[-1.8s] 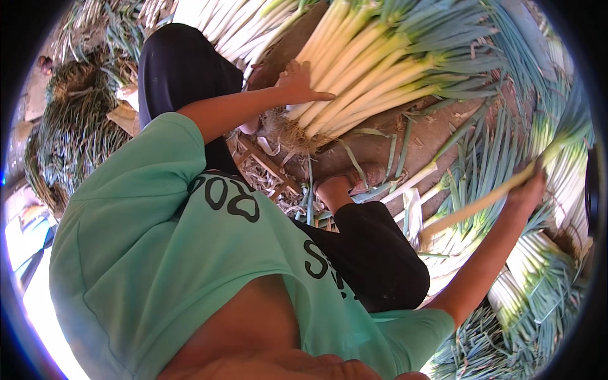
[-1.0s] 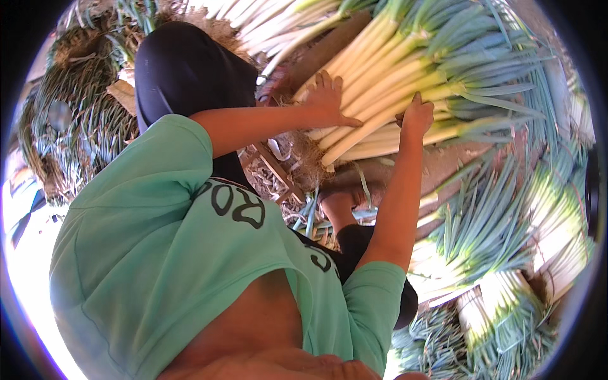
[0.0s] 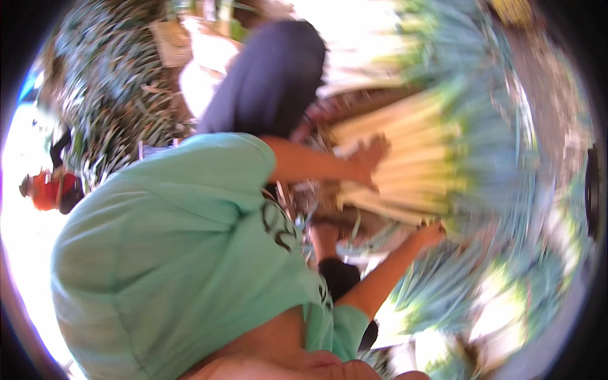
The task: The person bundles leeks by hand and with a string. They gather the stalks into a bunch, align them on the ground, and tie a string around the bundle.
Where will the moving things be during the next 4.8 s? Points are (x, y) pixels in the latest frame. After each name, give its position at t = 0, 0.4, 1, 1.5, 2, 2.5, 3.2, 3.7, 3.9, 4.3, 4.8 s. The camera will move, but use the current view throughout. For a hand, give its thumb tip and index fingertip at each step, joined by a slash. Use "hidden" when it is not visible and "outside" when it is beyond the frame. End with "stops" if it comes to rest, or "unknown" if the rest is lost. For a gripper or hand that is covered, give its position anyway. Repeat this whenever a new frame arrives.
bunch of leeks: (432, 157) (432, 161) (434, 163) (433, 164) (427, 163) (429, 172) (424, 173) (425, 168) (429, 158) (429, 163) (423, 164)
single leek: hidden hidden hidden hidden hidden hidden (393, 320) (445, 348) (474, 302) (420, 204) (419, 189)
left hand: (377, 193)/(389, 145) (375, 193)/(388, 142) (373, 192)/(386, 141) (374, 190)/(387, 139) (359, 196)/(374, 195) (357, 187)/(373, 191) (358, 185)/(370, 192) (361, 194)/(370, 196) (361, 192)/(368, 192) (361, 197)/(368, 196) (347, 206)/(359, 209)
right hand: (438, 214)/(435, 219) (421, 219)/(415, 214) (416, 187)/(421, 197) (412, 185)/(413, 186) (403, 174)/(413, 188) (431, 313)/(430, 311) (393, 314)/(385, 318) (450, 344)/(449, 343) (491, 300)/(490, 295) (420, 206)/(417, 198) (415, 194)/(408, 196)

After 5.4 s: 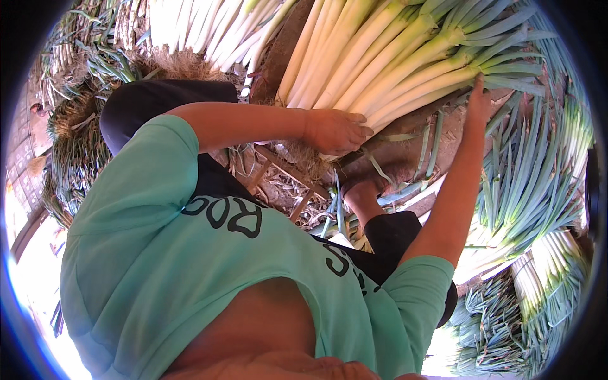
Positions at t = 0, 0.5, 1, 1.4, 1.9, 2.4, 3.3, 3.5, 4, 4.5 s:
bunch of leeks: (394, 49) (390, 48) (391, 53) (389, 49) (387, 51) (384, 48) (385, 43) (384, 41) (377, 38) (377, 38)
reddish plastic string: hidden hidden hidden hidden hidden hidden hidden hidden (258, 97) (263, 78)
thin green leaf strip: (376, 166) (376, 166) (376, 166) (376, 166) (376, 155) (383, 158) (357, 150) (351, 136) (346, 143) (343, 143)
left hand: (345, 152)/(353, 146) (340, 152)/(354, 144) (353, 146)/(356, 140) (357, 145)/(357, 139) (356, 147)/(358, 140) (356, 146)/(359, 140) (350, 147)/(352, 142) (343, 151)/(345, 145) (278, 83)/(269, 81) (287, 63)/(284, 69)
right hand: (474, 73)/(475, 87) (462, 35)/(474, 54) (420, 108)/(438, 100) (369, 166)/(388, 146) (371, 158)/(397, 131) (400, 167)/(407, 167) (397, 108)/(389, 118) (353, 84)/(354, 98) (356, 80)/(359, 94) (358, 85)/(359, 100)

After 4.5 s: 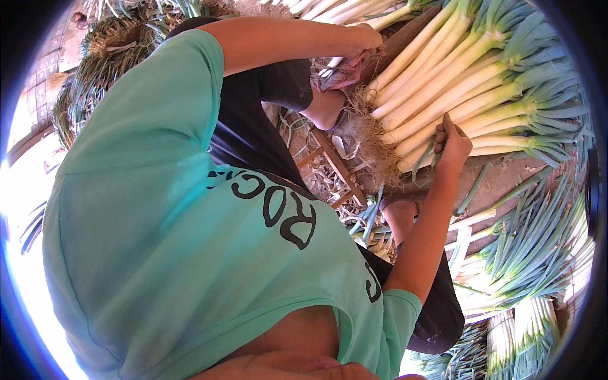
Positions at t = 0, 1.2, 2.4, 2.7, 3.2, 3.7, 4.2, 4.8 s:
reddish plastic string: (353, 66) (430, 111) (421, 108) (432, 127) (379, 53) (440, 125) (396, 88) (398, 90)
thin green leaf strip: (421, 160) (420, 167) (420, 161) (419, 163) (420, 153) (415, 159) (418, 107) (433, 95)
left hand: (383, 64)/(376, 68) (426, 104)/(425, 95) (458, 106)/(458, 100) (420, 121)/(423, 111) (441, 60)/(436, 62) (444, 125)/(437, 122) (434, 129)/(427, 130) (430, 129)/(428, 130)
right hand: (446, 114)/(441, 127) (452, 120)/(439, 133) (451, 119)/(438, 132) (448, 120)/(437, 131) (442, 124)/(438, 134) (436, 126)/(431, 130) (428, 92)/(426, 103) (442, 149)/(439, 153)

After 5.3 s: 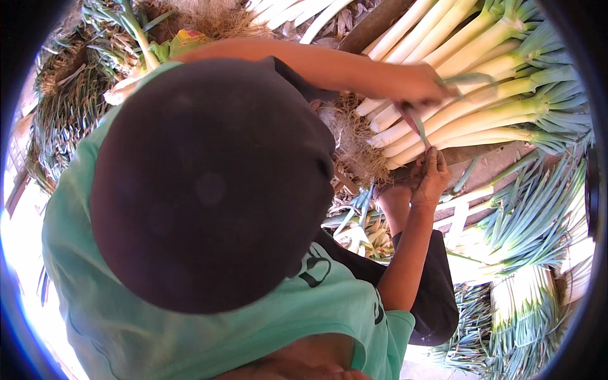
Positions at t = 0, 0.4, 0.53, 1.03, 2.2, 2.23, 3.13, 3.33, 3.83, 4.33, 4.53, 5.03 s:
bunch of leeks: (489, 74) (489, 74) (489, 74) (491, 81) (502, 77) (501, 76) (500, 71) (500, 77) (501, 80) (499, 65) (495, 60) (495, 60)
reddish plastic string: (410, 116) (402, 103) (402, 101) (411, 115) (442, 144) (451, 146) (438, 134) (425, 130) (391, 66) (391, 71) (395, 73) (409, 93)
thin green leaf strip: (447, 85) (425, 56) (426, 46) (439, 56) (452, 144) (460, 143) (447, 131) (433, 118) hidden hidden hidden (427, 130)
left hand: (451, 96)/(426, 105) (437, 67)/(409, 73) (435, 64)/(415, 69) (440, 72)/(415, 79) (478, 121)/(445, 121) (482, 121)/(447, 120) (459, 118)/(421, 113) (451, 112)/(419, 106) (447, 149)/(428, 135) (417, 145)/(410, 135) (405, 142)/(401, 134) (398, 142)/(398, 139)
right hand: (434, 146)/(425, 158) (445, 121)/(440, 124) (465, 114)/(451, 125) (466, 151)/(461, 154) (484, 163)/(475, 172) (489, 170)/(480, 175) (476, 159)/(475, 166) (456, 148)/(452, 162) (341, 75)/(346, 78) (326, 109)/(328, 105) (419, 107)/(426, 105) (481, 57)/(469, 56)

